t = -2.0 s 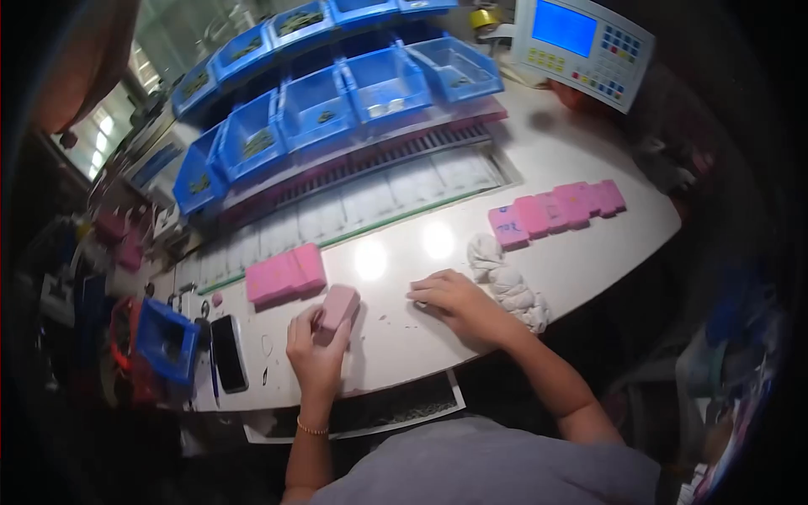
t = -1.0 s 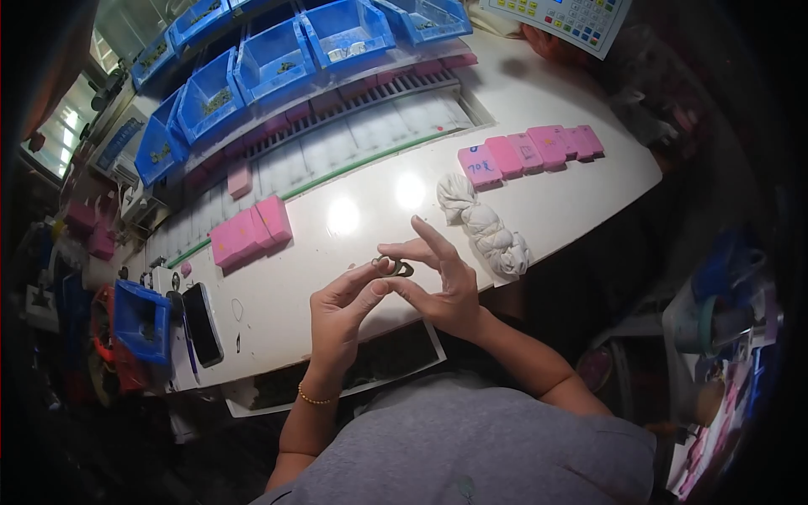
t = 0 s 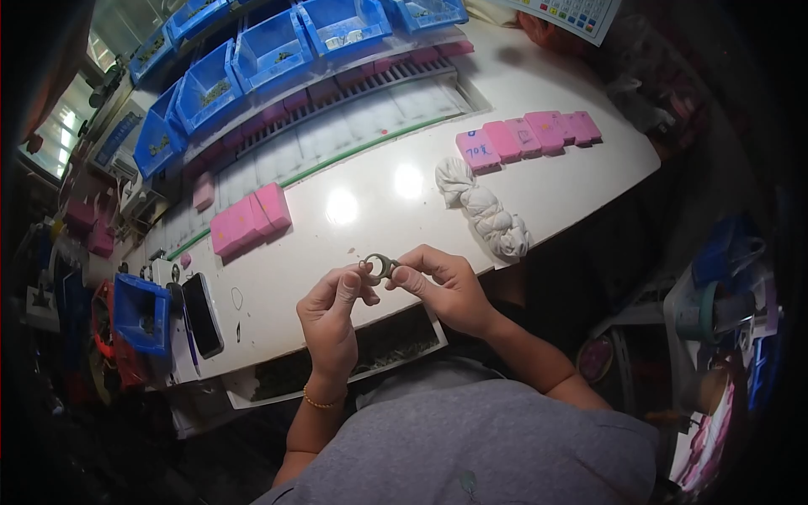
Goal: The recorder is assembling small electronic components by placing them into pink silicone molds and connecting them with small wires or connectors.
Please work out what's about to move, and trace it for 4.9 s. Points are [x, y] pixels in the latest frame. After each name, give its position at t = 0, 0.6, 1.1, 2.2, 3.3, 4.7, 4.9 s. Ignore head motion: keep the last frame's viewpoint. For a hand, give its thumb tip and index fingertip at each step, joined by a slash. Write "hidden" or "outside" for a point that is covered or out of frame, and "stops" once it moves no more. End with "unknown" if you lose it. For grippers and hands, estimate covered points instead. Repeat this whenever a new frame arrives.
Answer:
green wax ring: [377, 266] [377, 275] [383, 279] [390, 295] [263, 59] hidden hidden
bright pink silicone mold: [270, 208] [270, 208] [270, 208] [270, 208] [270, 208] [311, 218] [334, 235]
dark rubber band: [266, 208] [266, 208] [266, 208] [266, 208] [266, 208] hidden [323, 234]
left hand: [351, 276]/[368, 267] [365, 280]/[368, 260] [366, 288]/[369, 277] [380, 300]/[375, 280] [267, 68]/[260, 69] [335, 231]/[291, 195] [359, 248]/[320, 218]
right hand: [397, 279]/[392, 276] [398, 282]/[394, 268] [401, 288]/[395, 264] [407, 305]/[417, 307] [415, 266]/[405, 251] [416, 264]/[408, 251] [399, 252]/[399, 224]

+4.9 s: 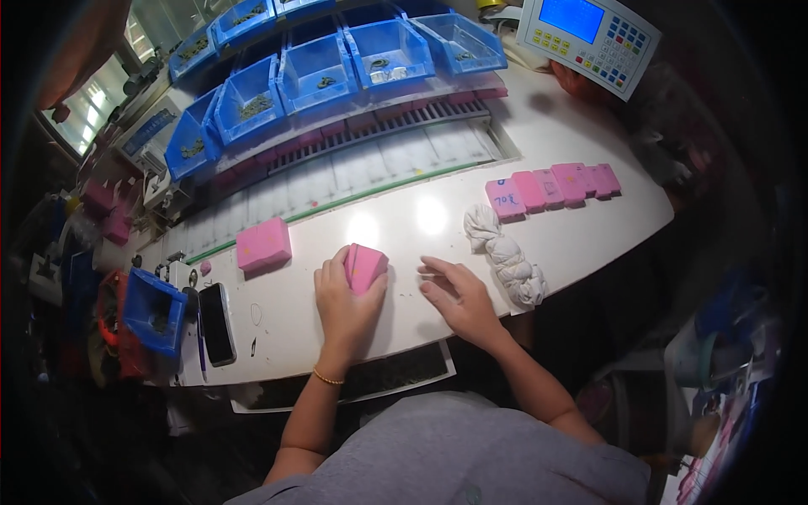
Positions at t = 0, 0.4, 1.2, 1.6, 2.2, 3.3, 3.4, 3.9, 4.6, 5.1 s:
bright pink silicone mold: [365, 268] [399, 290] [396, 286] [401, 286] [396, 284] [382, 300] [385, 300] [390, 301] [382, 302] [405, 307]
dark rubber band: [353, 265] [393, 290] [386, 282] [399, 290] [439, 256] [438, 249] stops
green wax ring: hidden hidden hidden hidden hidden hidden hidden hidden [380, 303] [411, 304]
large pink and blue mold insert: hidden hidden hidden hidden hidden hidden hidden hidden [381, 309] [411, 311]
small pink and blue mold insert: hidden hidden hidden hidden hidden hidden hidden hidden [382, 292] [408, 293]
left hand: [383, 281]/[348, 247] [392, 301]/[380, 266] [392, 279]/[381, 278] [393, 301]/[380, 272] [384, 298]/[374, 268] [396, 311]/[378, 285] [399, 311]/[380, 284] [401, 314]/[381, 287] [356, 298]/[357, 273] [382, 305]/[376, 277]
right hand: [422, 289]/[424, 262] [413, 276]/[410, 241] [402, 308]/[410, 276] [419, 301]/[412, 308] [437, 260]/[439, 263] [394, 320]/[388, 279] [395, 316]/[389, 278] [402, 297]/[403, 264] [398, 305]/[393, 268] [426, 321]/[411, 276]

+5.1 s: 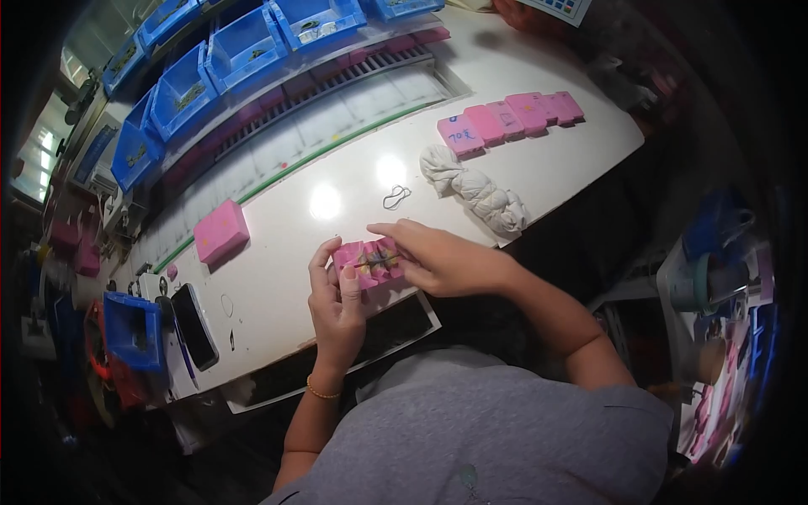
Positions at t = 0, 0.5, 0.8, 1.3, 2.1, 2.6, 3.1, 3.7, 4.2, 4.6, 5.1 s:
bright pink silicone mold: [369, 263] [366, 258] [343, 261] [342, 265] [357, 270] [360, 242] [356, 235] [353, 233] [345, 214] [314, 226] [305, 225]
green wax ring: [376, 259] [375, 253] [366, 191] [358, 187] [358, 187] [358, 187] [358, 187] [358, 187] [358, 187] [374, 185] [370, 252]
large pink and blue mold insert: [379, 268] [379, 262] [365, 198] [352, 199] [352, 199] hidden hidden hidden hidden [369, 192] [359, 261]
small pink and blue mold insert: [371, 247] [371, 240] [363, 176] [353, 176] [353, 176] [353, 176] [353, 176] [353, 176] [353, 176] [375, 168] [386, 245]
knotted white cloth pouch: [476, 191] [476, 191] [476, 191] [476, 191] [476, 191] [395, 217] [384, 205] [383, 194] [481, 166] stops
left hand: [347, 266]/[337, 239] [340, 257]/[330, 233] [343, 264]/[325, 241] [333, 259]/[322, 242] [393, 308]/[319, 230] [387, 270]/[323, 191] [379, 267]/[321, 188] [370, 254]/[321, 186] [347, 225]/[328, 186] [323, 245]/[305, 210] [364, 264]/[357, 262]
right hand: [398, 276]/[373, 230] [389, 280]/[368, 234] [367, 215]/[368, 169] [367, 290]/[348, 263] [451, 216]/[430, 196] [423, 227]/[377, 228] [418, 210]/[366, 199] [394, 216]/[342, 219] [396, 189]/[379, 145] [366, 211]/[360, 157] [384, 245]/[370, 244]

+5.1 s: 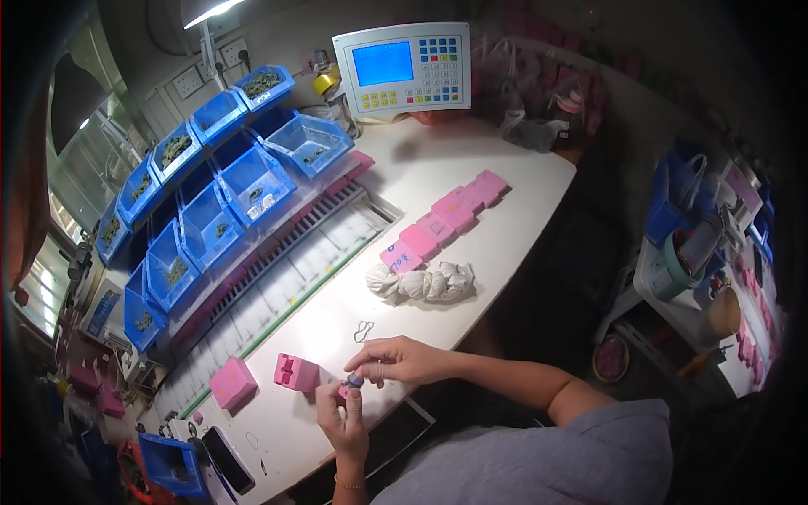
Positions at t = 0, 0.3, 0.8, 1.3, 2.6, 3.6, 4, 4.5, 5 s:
green wax ring: [352, 381] [343, 381] [352, 363] [353, 365] [345, 354] stops
large pink and blue mold insert: [346, 390] [344, 388] [355, 369] [358, 372] [346, 379] [359, 388] [362, 389] [374, 392] [374, 392]
small pink and blue mold insert: [359, 375] [364, 356] [371, 326] [371, 326] [374, 324] [363, 372] stops
left hand: [353, 391]/[348, 389] [340, 388]/[349, 388] [347, 370]/[363, 374] [351, 371]/[369, 375] [351, 385]/[347, 380] [368, 395]/[350, 386] [366, 396]/[357, 390] [390, 400]/[369, 392] [400, 399]/[360, 358]
right hand: [360, 374]/[351, 374] [371, 325]/[366, 323] [375, 372]/[353, 351] [368, 378]/[347, 353] [375, 317]/[370, 299] [371, 371]/[358, 359] [370, 370]/[359, 369] [366, 366]/[377, 369] [370, 376]/[368, 363]

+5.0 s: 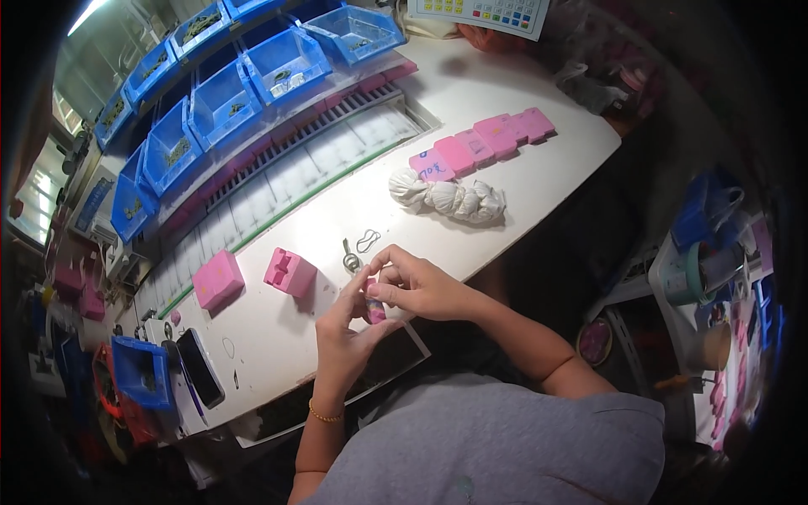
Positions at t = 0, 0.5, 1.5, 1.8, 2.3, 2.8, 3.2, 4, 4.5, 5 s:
bright pink silicone mold: [290, 273] [290, 273] [290, 273] [290, 273] [293, 275] [293, 294] [293, 295] [325, 326] [326, 330] [274, 298]
large pink and blue mold insert: [375, 308] [345, 272] [357, 272] [357, 277] [323, 264] [292, 290] [305, 294] hidden hidden hidden
small pink and blue mold insert: [372, 287] [333, 257] [350, 248] [353, 259] [321, 245] [288, 271] [299, 278] hidden hidden hidden
knotted white cloth pouch: [447, 198] [424, 206] [447, 224] stops
left hand: [400, 322]/[367, 267] [369, 280]/[333, 246] [352, 278]/[351, 238] [358, 280]/[355, 249] [280, 271]/[277, 265] [275, 295]/[271, 275] [282, 299]/[277, 275] [326, 358]/[345, 304] [334, 362]/[345, 306] [287, 293]/[250, 289]
right hand: [374, 289]/[373, 274] [424, 230]/[392, 202] [377, 285]/[359, 229] [370, 292]/[355, 246] [326, 294]/[317, 241] [294, 305]/[291, 260] [320, 310]/[300, 274] [345, 344]/[313, 314] [356, 332]/[324, 301] [375, 245]/[375, 239]

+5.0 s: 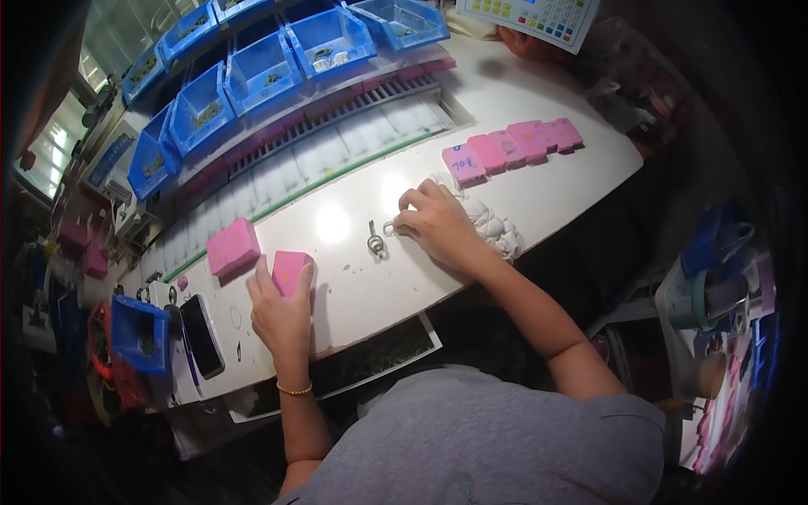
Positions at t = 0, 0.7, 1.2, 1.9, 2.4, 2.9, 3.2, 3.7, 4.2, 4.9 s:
bright pink silicone mold: [292, 273] [290, 278] [295, 273] [311, 282] [343, 304] [343, 314] [344, 310] [356, 315] [320, 299] [262, 164]
dark rubber band: [391, 229] [380, 278] [415, 295] [336, 285] [355, 281] [351, 307] [347, 303] [378, 309] [327, 300] hidden
left hand: [304, 269]/[266, 261] [371, 257]/[366, 254] [319, 276]/[309, 268] [308, 296]/[290, 283] [358, 311]/[339, 284] [365, 329]/[341, 297] [365, 326]/[337, 296] [371, 326]/[349, 293] [344, 306]/[312, 279] [272, 168]/[242, 154]
right hand: [399, 232]/[401, 226] [403, 299]/[401, 297] [411, 307]/[387, 299] [332, 300]/[323, 276] [368, 308]/[338, 277] [374, 328]/[361, 293] [391, 317]/[370, 303] [398, 323]/[387, 281] [376, 314]/[360, 289] [388, 234]/[390, 230]

